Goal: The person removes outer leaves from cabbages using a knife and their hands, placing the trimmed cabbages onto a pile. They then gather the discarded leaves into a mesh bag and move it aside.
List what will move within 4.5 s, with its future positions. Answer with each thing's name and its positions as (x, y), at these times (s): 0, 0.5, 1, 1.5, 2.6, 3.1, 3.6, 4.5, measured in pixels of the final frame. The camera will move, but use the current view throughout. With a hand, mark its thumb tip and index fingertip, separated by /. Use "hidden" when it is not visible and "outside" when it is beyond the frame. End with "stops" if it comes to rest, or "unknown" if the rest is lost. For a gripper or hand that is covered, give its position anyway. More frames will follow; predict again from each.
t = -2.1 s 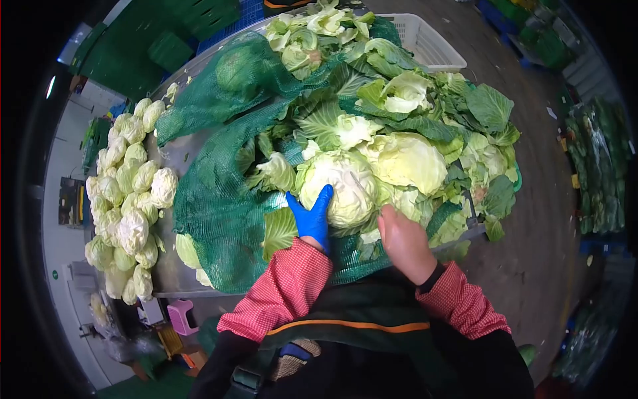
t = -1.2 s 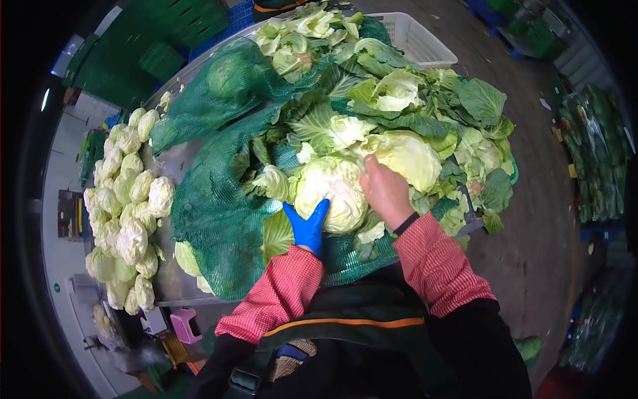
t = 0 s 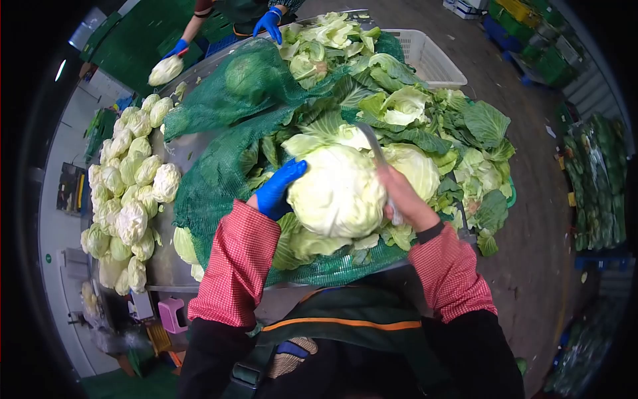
pale cabbage head: (337, 192) (347, 195) (352, 186) (356, 188) (328, 178) (342, 175) (301, 191) (335, 201)
curved metal knife: (379, 160) (375, 166) (371, 171) (379, 152) (367, 142) (394, 146) hidden hidden
left hand: (296, 161)/(311, 157) (343, 191)/(316, 165) (351, 170)/(322, 154) (356, 183)/(324, 155) (309, 188)/(288, 159) (308, 160)/(326, 156) (257, 186)/(287, 164) (309, 190)/(310, 179)
right hand: (384, 167)/(375, 167) (386, 195)/(388, 188) (386, 184)/(393, 183) (385, 170)/(392, 172) (359, 159)/(375, 137) (377, 176)/(380, 150) (397, 183)/(411, 155) (372, 199)/(380, 196)

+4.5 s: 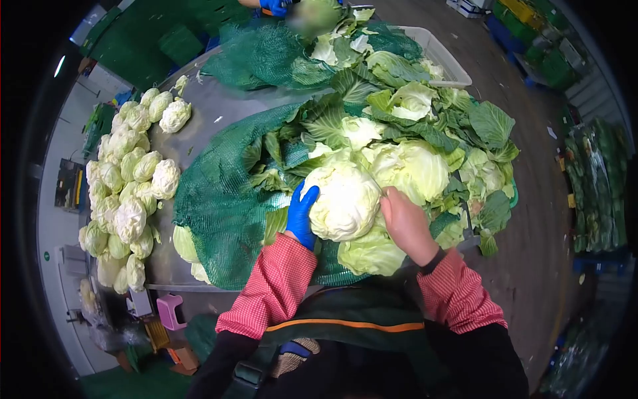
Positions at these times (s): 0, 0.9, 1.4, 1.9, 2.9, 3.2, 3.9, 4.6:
pale cabbage head: (342, 200) (359, 198) (366, 200) (341, 190) (348, 193) (329, 191) (167, 188) hidden
curved metal knife: hidden (386, 197) hidden hidden (397, 146) (400, 133) (244, 152) (283, 148)
left hand: (315, 189)/(315, 177) (344, 184)/(324, 175) (359, 191)/(331, 175) (309, 191)/(322, 182) (315, 182)/(345, 164) (369, 228)/(353, 177) (142, 208)/(158, 185) (253, 196)/(268, 192)
right hand: (381, 200)/(389, 196) (405, 218)/(412, 221) (407, 188)/(415, 181) (416, 168)/(426, 161) (402, 176)/(402, 169) (395, 163)/(404, 138) (247, 186)/(256, 189) (270, 175)/(277, 179)

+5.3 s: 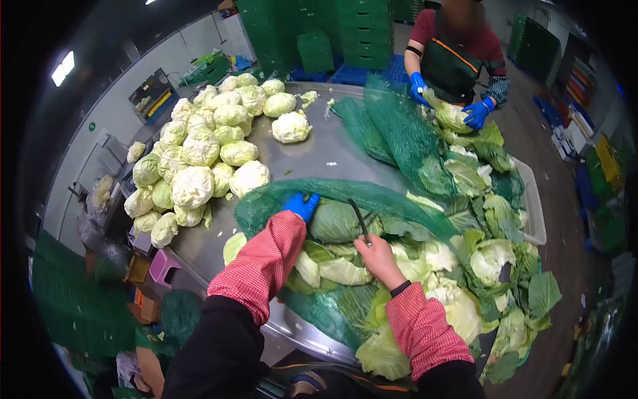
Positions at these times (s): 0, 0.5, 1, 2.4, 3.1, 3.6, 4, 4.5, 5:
green cabbage head: (341, 221) (330, 221) (367, 274) (360, 299) (355, 297) (350, 300) (338, 306) (349, 291) (342, 304)
curved metal knife: (360, 220) (368, 211) (374, 309) (380, 294) (385, 290) (379, 293) (375, 295) (369, 298) (395, 281)
green mesh bag: (324, 199) (316, 248) stops
left hand: (317, 196)/(304, 192) (322, 202)/(319, 199) (344, 252)/(351, 240) (370, 285)/(346, 251) (353, 281)/(333, 243) (345, 307)/(327, 271) (343, 299)/(323, 259) (339, 277)/(331, 265) (334, 291)/(333, 271)
right hand: (356, 241)/(361, 243) (349, 221)/(357, 229) (366, 323)/(392, 301) (385, 315)/(389, 310) (391, 319)/(402, 306) (375, 279)/(384, 269) (439, 263)/(453, 251) (383, 322)/(391, 322) (395, 299)/(398, 300)

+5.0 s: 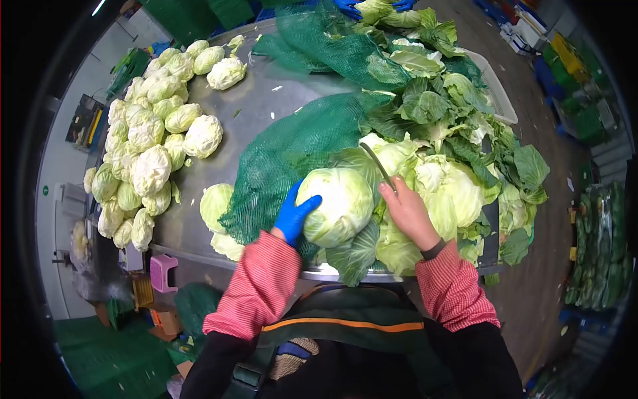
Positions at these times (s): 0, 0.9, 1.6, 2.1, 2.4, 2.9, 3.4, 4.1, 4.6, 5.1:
green cabbage head: (334, 206) (347, 206) (365, 201) (330, 209) (336, 214) (340, 184) (343, 194) (345, 204) (338, 187) (347, 218)
curved metal knife: (379, 167) (379, 178) (406, 152) (373, 177) (355, 191) (385, 170) (386, 173) (389, 176) (378, 152) (356, 155)
left hand: (320, 198)/(312, 181) (344, 207)/(313, 183) (332, 196)/(314, 166) (324, 190)/(309, 172) (334, 201)/(314, 183) (337, 194)/(315, 167) (335, 183)/(326, 179) (334, 200)/(323, 187) (319, 203)/(300, 165) (337, 232)/(333, 173)
right hand: (385, 183)/(389, 187) (386, 192)/(392, 193) (402, 187)/(410, 178) (431, 167)/(450, 151) (361, 213)/(366, 203) (383, 195)/(386, 193) (381, 211)/(388, 213) (396, 195)/(398, 201) (372, 189)/(377, 166) (367, 193)/(366, 170)

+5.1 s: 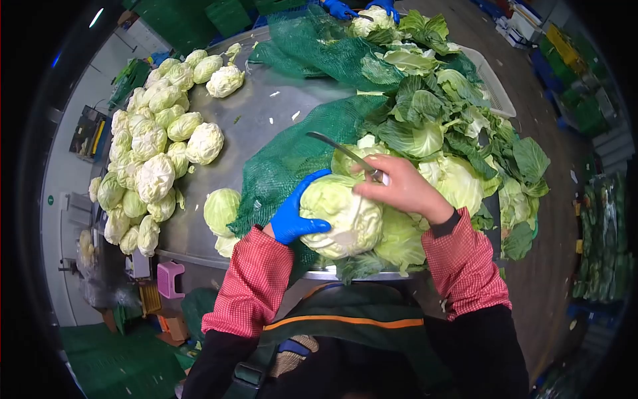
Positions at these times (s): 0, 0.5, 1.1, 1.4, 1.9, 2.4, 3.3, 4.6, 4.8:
green cabbage head: (341, 215) (333, 176) (335, 201) (340, 204) (337, 204) (346, 209) (360, 181) (364, 191) (369, 186)
curved metal knife: (347, 154) (381, 152) (353, 198) hidden hidden hidden (407, 150) (453, 143) (430, 172)
left hand: (331, 228)/(327, 172) (276, 185)/(309, 168) (322, 190)/(319, 183) (331, 193)/(317, 185) (326, 193)/(317, 188) (332, 210)/(320, 181) (320, 181)/(331, 165) (372, 202)/(374, 183) (368, 197)/(396, 189)
right hand: (359, 189)/(358, 168) (381, 174)/(372, 168) (374, 217)/(381, 217) (375, 207)/(381, 207) (381, 205)/(388, 209) (369, 180)/(379, 161) (404, 185)/(404, 172) (440, 175)/(440, 161) (416, 193)/(423, 155)

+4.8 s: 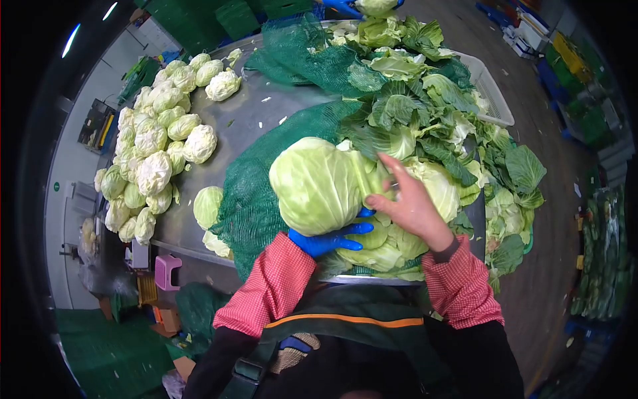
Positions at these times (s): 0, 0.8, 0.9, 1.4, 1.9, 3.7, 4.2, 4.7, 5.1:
green cabbage head: (316, 187) (192, 176) (165, 176) (97, 155) (97, 160) hidden hidden hidden hidden
curved metal knife: (385, 175) (228, 139) (195, 150) (211, 167) (210, 166) hidden hidden (607, 102) hidden
green mesh bag: (254, 185) (254, 185) (254, 185) (254, 185) (254, 185) (511, 192) (518, 192) (571, 142) (575, 108)
bunch of loose cabbage leaves: (429, 185) (429, 185) (429, 185) (429, 185) (429, 185) (511, 184) (531, 191) stops
left hand: (320, 198)/(353, 192) (179, 175)/(203, 165) (157, 177)/(177, 165) (95, 163)/(108, 158) (178, 157)/(187, 153) (487, 179)/(484, 165) (496, 156)/(490, 155) (516, 148)/(516, 154) (552, 110)/(551, 114)
right hand: (367, 196)/(381, 159) (224, 170)/(235, 164) (193, 174)/(201, 163) (212, 187)/(216, 185) (208, 187)/(211, 178) (511, 209)/(509, 204) (515, 218)/(514, 213) (599, 109)/(589, 99) unknown

